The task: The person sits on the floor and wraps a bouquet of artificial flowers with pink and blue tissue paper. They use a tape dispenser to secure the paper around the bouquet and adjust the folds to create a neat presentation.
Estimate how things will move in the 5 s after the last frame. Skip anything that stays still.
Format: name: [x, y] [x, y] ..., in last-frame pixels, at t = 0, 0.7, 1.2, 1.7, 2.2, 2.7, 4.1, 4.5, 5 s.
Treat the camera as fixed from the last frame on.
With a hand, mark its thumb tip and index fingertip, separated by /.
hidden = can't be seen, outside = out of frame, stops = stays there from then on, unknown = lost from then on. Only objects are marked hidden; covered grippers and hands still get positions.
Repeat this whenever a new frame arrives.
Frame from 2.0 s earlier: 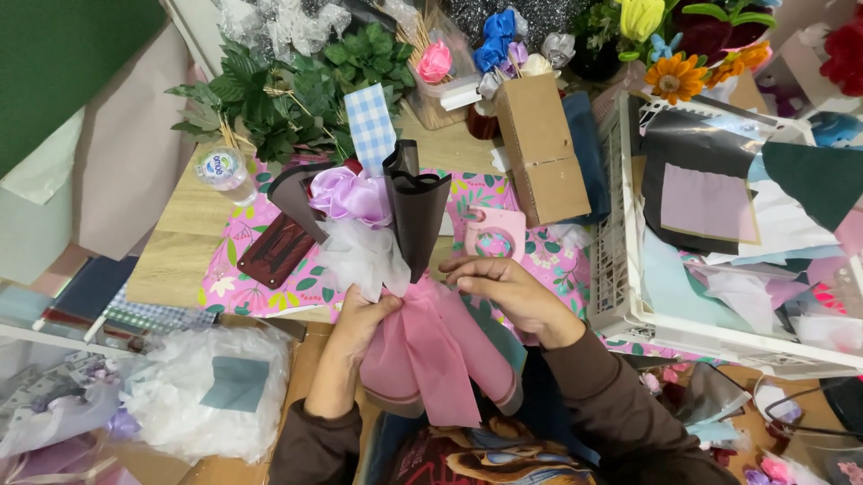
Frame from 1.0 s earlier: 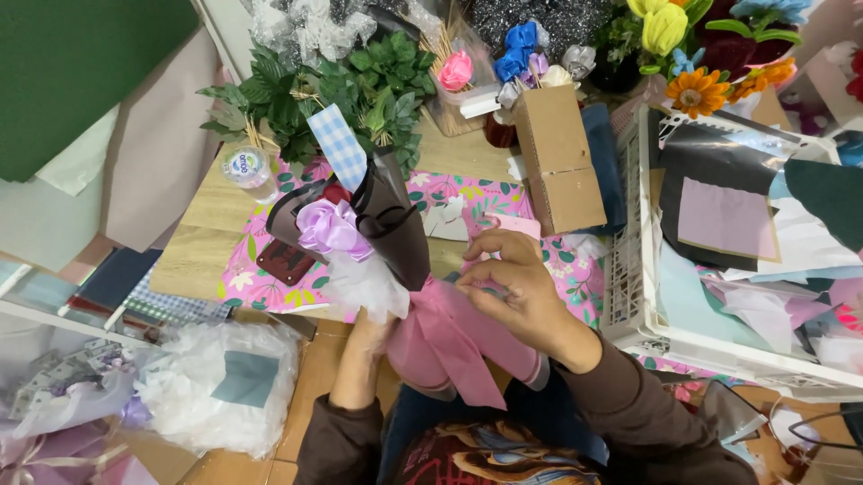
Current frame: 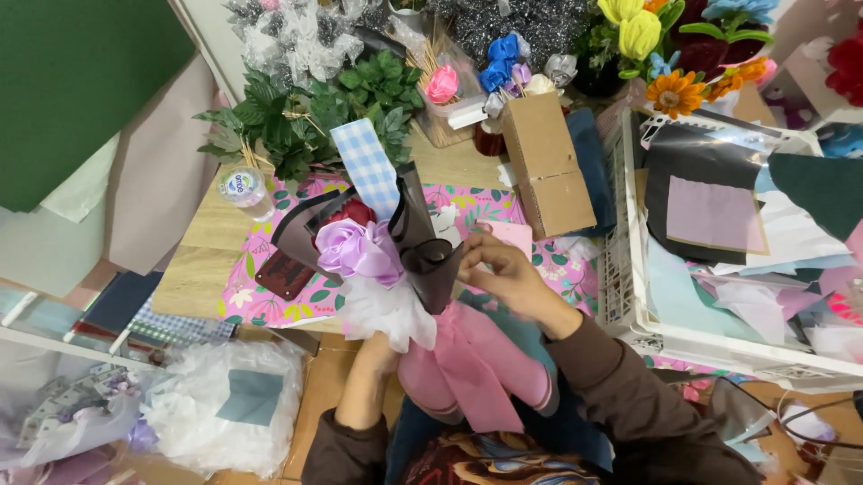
rose bouquet wrapped in black and pink paper: [411, 294] [471, 233] [511, 243] [576, 215] [614, 261] [557, 351] [385, 223] [370, 237] [398, 256]
left hand: [436, 296]/[427, 270] [472, 262]/[435, 225] [480, 259]/[475, 256] [478, 289]/[456, 282] [484, 320]/[490, 308] [404, 339]/[408, 342] [392, 255]/[388, 250] [389, 245]/[378, 234] [432, 279]/[424, 262]
right hand: [461, 274]/[459, 274] [487, 264]/[484, 247] [515, 262]/[522, 269] [561, 231]/[572, 225] [584, 273]/[574, 267] [598, 357]/[559, 324] [538, 328]/[548, 270] [583, 289]/[586, 286] [547, 319]/[547, 295]

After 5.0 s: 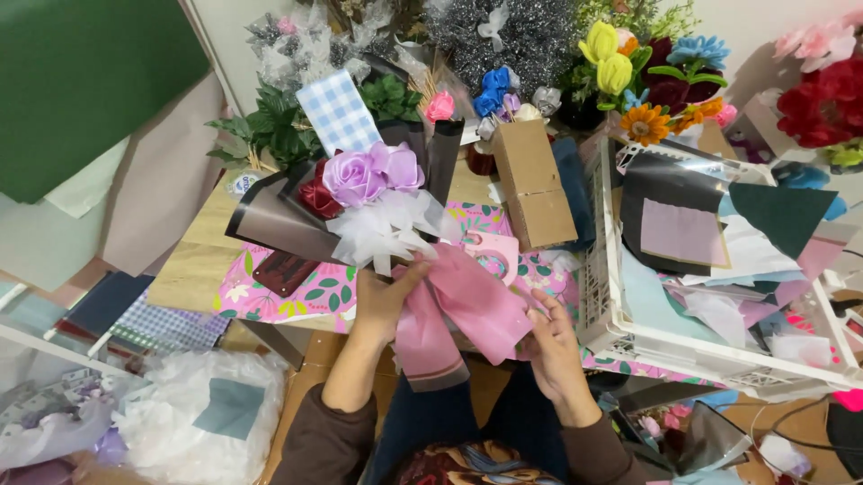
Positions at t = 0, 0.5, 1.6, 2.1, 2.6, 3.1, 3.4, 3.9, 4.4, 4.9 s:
rose bouquet wrapped in black and pink paper: [398, 242] [386, 227] [366, 256] [364, 258] [351, 245] [302, 263] [340, 258] [492, 193] [481, 156] [441, 106]
pink tape dispenser: [492, 256] [492, 256] [492, 256] [492, 256] [492, 256] [495, 266] [542, 285] [545, 278] [543, 277] [561, 277]
left hand: [428, 264]/[421, 250] [414, 236]/[397, 222] [414, 257]/[396, 239] [399, 250]/[386, 232] [355, 262]/[348, 243] [310, 291]/[278, 303] [347, 284]/[330, 260] [489, 205]/[474, 177] [483, 178]/[461, 155] [440, 112]/[439, 119]
right hand: [532, 312]/[533, 292] [543, 315]/[553, 302] [473, 373]/[466, 352] [547, 353]/[542, 329] [535, 310]/[535, 310] [490, 306]/[484, 284] [527, 326]/[529, 295] [542, 277]/[544, 257] [517, 298]/[517, 282] [519, 266]/[523, 246]

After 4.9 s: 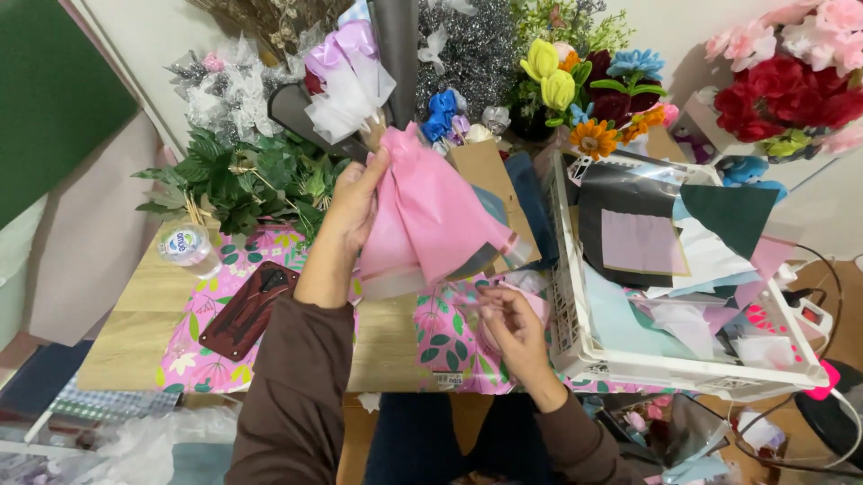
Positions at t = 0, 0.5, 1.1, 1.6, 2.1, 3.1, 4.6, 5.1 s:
rose bouquet wrapped in black and pink paper: [384, 145] [397, 173] [417, 199] [409, 200] [489, 287] [519, 304] [448, 288] [441, 289]
lilac-pink paper sheet with gold border: [642, 242] [642, 242] [642, 242] [642, 242] [642, 242] [642, 242] [621, 245] [616, 242]
left hand: [383, 154]/[384, 158] [389, 185]/[386, 185] [427, 214]/[400, 184] [417, 216]/[387, 194] [490, 301]/[459, 271] [461, 330]/[449, 333] [437, 286]/[432, 298] [406, 288]/[394, 279]
right hand: [483, 307]/[485, 285] [492, 266]/[487, 263] [487, 291]/[506, 269] [502, 314]/[500, 297] [485, 317]/[491, 290] [486, 332]/[489, 317] [659, 252]/[685, 221] [645, 270]/[655, 265]

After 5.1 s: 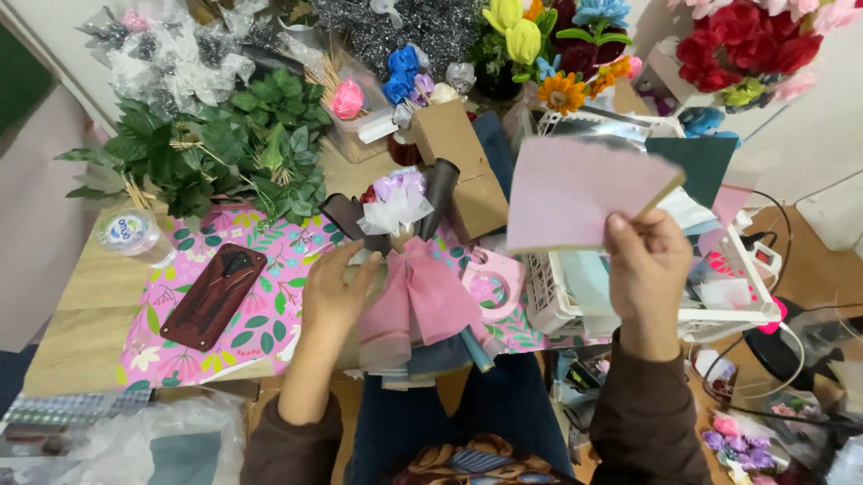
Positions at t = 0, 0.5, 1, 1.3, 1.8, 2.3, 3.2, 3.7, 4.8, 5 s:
lilac-pink paper sheet with gold border: [587, 193] [457, 307] [482, 330] [475, 293] [477, 315] [464, 328] [456, 315] [459, 332] [480, 362] [474, 357]
left hand: [377, 255]/[364, 247] [427, 307]/[433, 288] [478, 368]/[438, 277] [436, 309]/[441, 285] [446, 314]/[438, 282] [471, 329]/[448, 288] [442, 301]/[423, 280] [424, 301]/[413, 295] [479, 343]/[472, 327] [460, 324]/[462, 318]
right hand: [615, 219]/[625, 213] [510, 298]/[508, 296] [539, 297]/[533, 278] [511, 317]/[526, 259] [507, 313]/[516, 277] [507, 318]/[495, 319] [484, 290]/[486, 261] [486, 319]/[474, 289] [478, 337]/[478, 334] [485, 327]/[484, 315]

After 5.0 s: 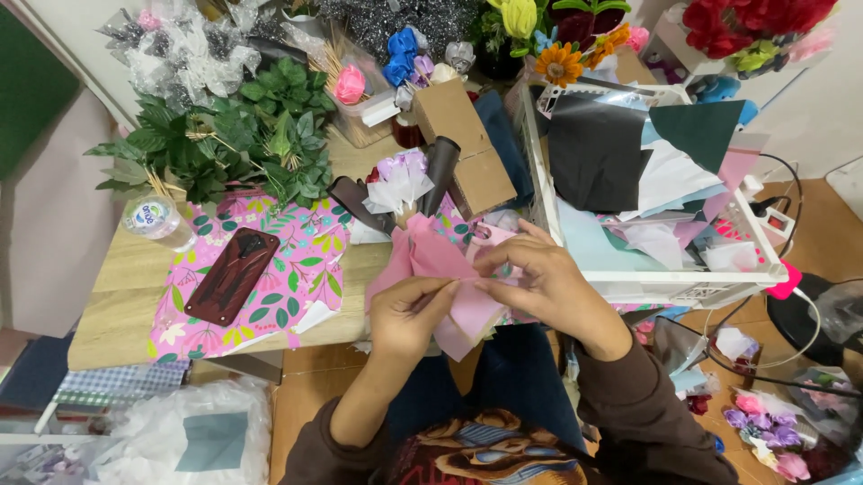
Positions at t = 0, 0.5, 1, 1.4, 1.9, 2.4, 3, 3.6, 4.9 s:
lilac-pink paper sheet with gold border: [468, 314] [477, 314] [483, 314] [487, 319] [493, 307] [493, 314] [493, 308] [481, 290] [493, 299]
left hand: [457, 287]/[459, 281] [462, 287]/[462, 283] [467, 287]/[468, 286] [477, 297]/[478, 293] [477, 293]/[475, 288] [485, 298]/[486, 294] [490, 297]/[488, 295] [463, 280]/[459, 281] [488, 295]/[481, 297]
right hand: [478, 286]/[477, 274] [490, 288]/[483, 290] [487, 294]/[484, 294] [484, 298]/[487, 295] [496, 294]/[497, 289] [496, 294]/[491, 292] [490, 293]/[493, 287] [512, 285]/[536, 257] [497, 290]/[503, 256]

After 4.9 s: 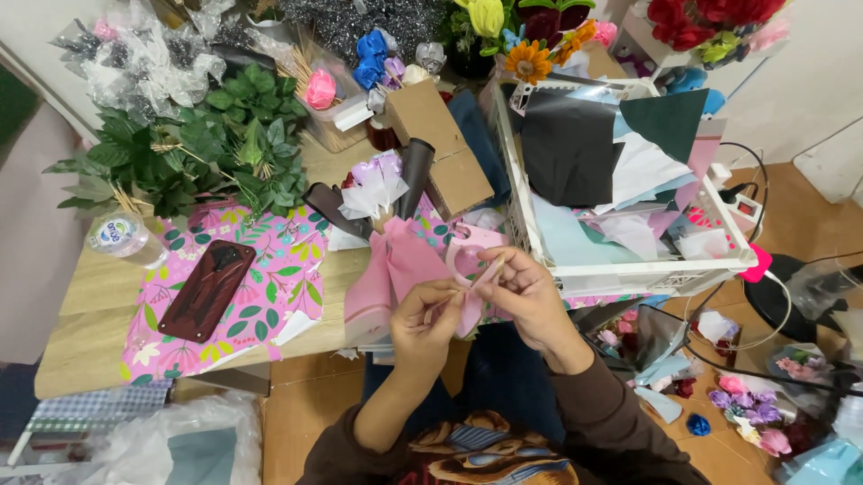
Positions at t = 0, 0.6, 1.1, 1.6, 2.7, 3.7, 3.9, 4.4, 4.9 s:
rose bouquet wrapped in black and pink paper: [386, 229] [386, 229] [386, 229] [386, 229] [386, 229] [312, 235] [307, 249] [295, 250] [295, 250]
lilac-pink paper sheet with gold border: [471, 299] [467, 307] [461, 308] [438, 317] [340, 312] [228, 372] [260, 377] [309, 370] [273, 371]
left hand: [466, 295]/[458, 298] [468, 297]/[463, 297] [466, 294]/[461, 292] [443, 286]/[444, 286] [334, 288]/[337, 287] [217, 364]/[209, 361] [255, 366]/[251, 364] [311, 356]/[312, 354] [267, 365]/[270, 364]
right hand: [474, 289]/[479, 255] [469, 296]/[476, 292] [468, 295]/[467, 298] [450, 298]/[451, 299] [421, 200]/[432, 204] [330, 244]/[325, 246] [325, 263]/[326, 263] [382, 225]/[386, 228] [452, 226]/[450, 225]

